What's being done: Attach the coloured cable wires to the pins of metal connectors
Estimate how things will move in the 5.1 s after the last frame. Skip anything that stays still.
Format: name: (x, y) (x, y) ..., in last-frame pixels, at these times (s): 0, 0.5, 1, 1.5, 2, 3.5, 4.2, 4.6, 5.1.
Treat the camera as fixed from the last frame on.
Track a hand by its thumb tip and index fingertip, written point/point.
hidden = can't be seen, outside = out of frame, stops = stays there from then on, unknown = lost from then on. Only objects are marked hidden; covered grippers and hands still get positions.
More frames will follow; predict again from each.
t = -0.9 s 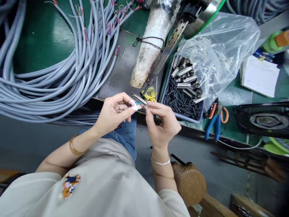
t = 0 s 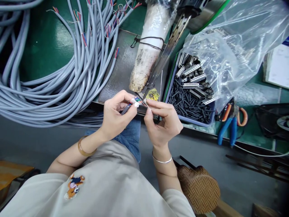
metal multi-pin connector: (141, 98) (142, 98) (143, 99) (142, 97) (142, 100) (143, 115) (137, 114) (140, 107) (141, 100)
grey cable with coloured wires: (127, 108) (127, 107) (127, 107) (127, 106) (126, 110) (125, 122) (121, 126) (127, 115) (126, 111)
left hand: (140, 104)/(137, 106) (139, 103)/(137, 105) (141, 103)/(138, 105) (142, 101)/(136, 104) (141, 108)/(136, 110) (135, 127)/(131, 124) (128, 125)/(125, 120) (141, 115)/(131, 115) (138, 107)/(133, 108)
right hand: (146, 109)/(148, 112) (146, 108)/(148, 110) (146, 109)/(147, 111) (145, 106)/(145, 106) (146, 113)/(147, 114) (165, 130)/(166, 129) (141, 124)/(140, 126) (143, 117)/(142, 121) (145, 111)/(145, 116)

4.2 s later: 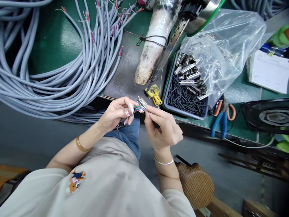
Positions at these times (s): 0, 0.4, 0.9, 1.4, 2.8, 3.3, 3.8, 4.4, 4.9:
metal multi-pin connector: (143, 104) (144, 98) (146, 93) (146, 91) (146, 91) (148, 90) (147, 91) (152, 110) (149, 111)
grey cable with coloured wires: (128, 115) (133, 106) (132, 102) (132, 99) (132, 99) (133, 98) (133, 99) (135, 115) (132, 119)
left hand: (135, 114)/(131, 111) (146, 106)/(137, 107) (143, 99)/(139, 100) (143, 97)/(140, 98) (142, 96)/(139, 98) (143, 95)/(141, 98) (142, 97)/(140, 99) (144, 118)/(145, 113) (135, 123)/(136, 110)
right hand: (145, 115)/(145, 116) (147, 109)/(147, 112) (149, 103)/(149, 107) (149, 99)/(150, 102) (146, 98)/(149, 102) (147, 96)/(150, 100) (148, 99)/(150, 102) (154, 112)/(157, 116) (150, 114)/(152, 117)

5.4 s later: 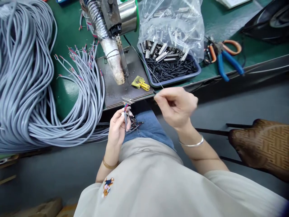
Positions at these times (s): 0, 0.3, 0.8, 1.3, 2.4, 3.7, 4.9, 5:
metal multi-pin connector: (127, 101) (133, 99) (161, 108) (133, 96) (146, 98) (134, 97) (134, 94) (134, 94)
grey cable with coloured wires: (126, 119) (129, 116) (141, 119) (128, 112) (137, 114) (130, 112) (129, 107) (129, 107)
thin solder wire: (148, 69) (140, 78) (147, 58) (156, 58) (137, 76) (143, 83) (136, 74) (136, 74)
left hand: (127, 113)/(129, 108) (130, 111)/(129, 108) (151, 118)/(151, 114) (133, 107)/(135, 105) (142, 111)/(141, 102) (136, 106)/(136, 109) (135, 102)/(134, 105) (135, 101)/(133, 105)
right hand: (151, 97)/(149, 101) (133, 114)/(136, 116) (166, 71)/(166, 73) (173, 59)/(174, 61) (142, 106)/(146, 111) (153, 95)/(151, 97) (141, 97)/(140, 97) (140, 97)/(140, 96)

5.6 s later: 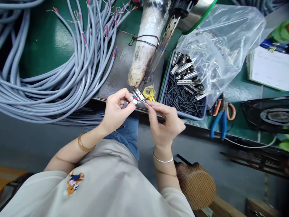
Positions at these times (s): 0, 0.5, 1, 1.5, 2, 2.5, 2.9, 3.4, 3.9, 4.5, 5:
right hand: (149, 108)/(150, 106) (146, 105)/(147, 110) (146, 103)/(147, 107) (146, 100)/(146, 104) (144, 101)/(144, 104) (143, 98)/(143, 100) (142, 102)/(142, 107) (163, 112)/(168, 107) (144, 102)/(145, 103) (143, 101)/(143, 103) (143, 104)/(143, 107)

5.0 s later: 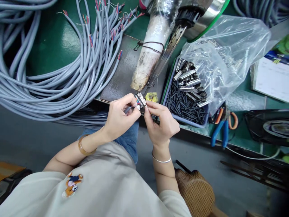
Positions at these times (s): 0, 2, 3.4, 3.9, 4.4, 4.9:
grey cable with coloured wires: (116, 64) (122, 99) (127, 121) stops
left hand: (137, 109)/(134, 112) (119, 109)/(115, 106) (139, 122)/(133, 124) (141, 125)/(134, 122) (138, 119)/(132, 125) (139, 123)/(131, 126)

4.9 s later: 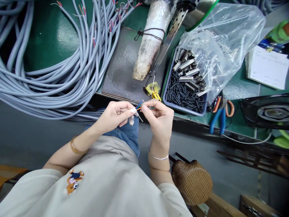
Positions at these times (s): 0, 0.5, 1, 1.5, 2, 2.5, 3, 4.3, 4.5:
left hand: (143, 111)/(134, 117) (143, 111)/(135, 117) (143, 110)/(134, 115) (144, 116)/(135, 117) (144, 115)/(136, 117) (144, 117)/(136, 120) (147, 120)/(137, 118) (138, 109)/(133, 113) (139, 110)/(134, 113)
right hand: (141, 105)/(140, 109) (140, 108)/(140, 111) (140, 106)/(138, 108) (140, 107)/(141, 110) (140, 107)/(142, 108) (140, 108)/(140, 109) (141, 109)/(141, 112) (163, 102)/(157, 106) (141, 109)/(140, 111)

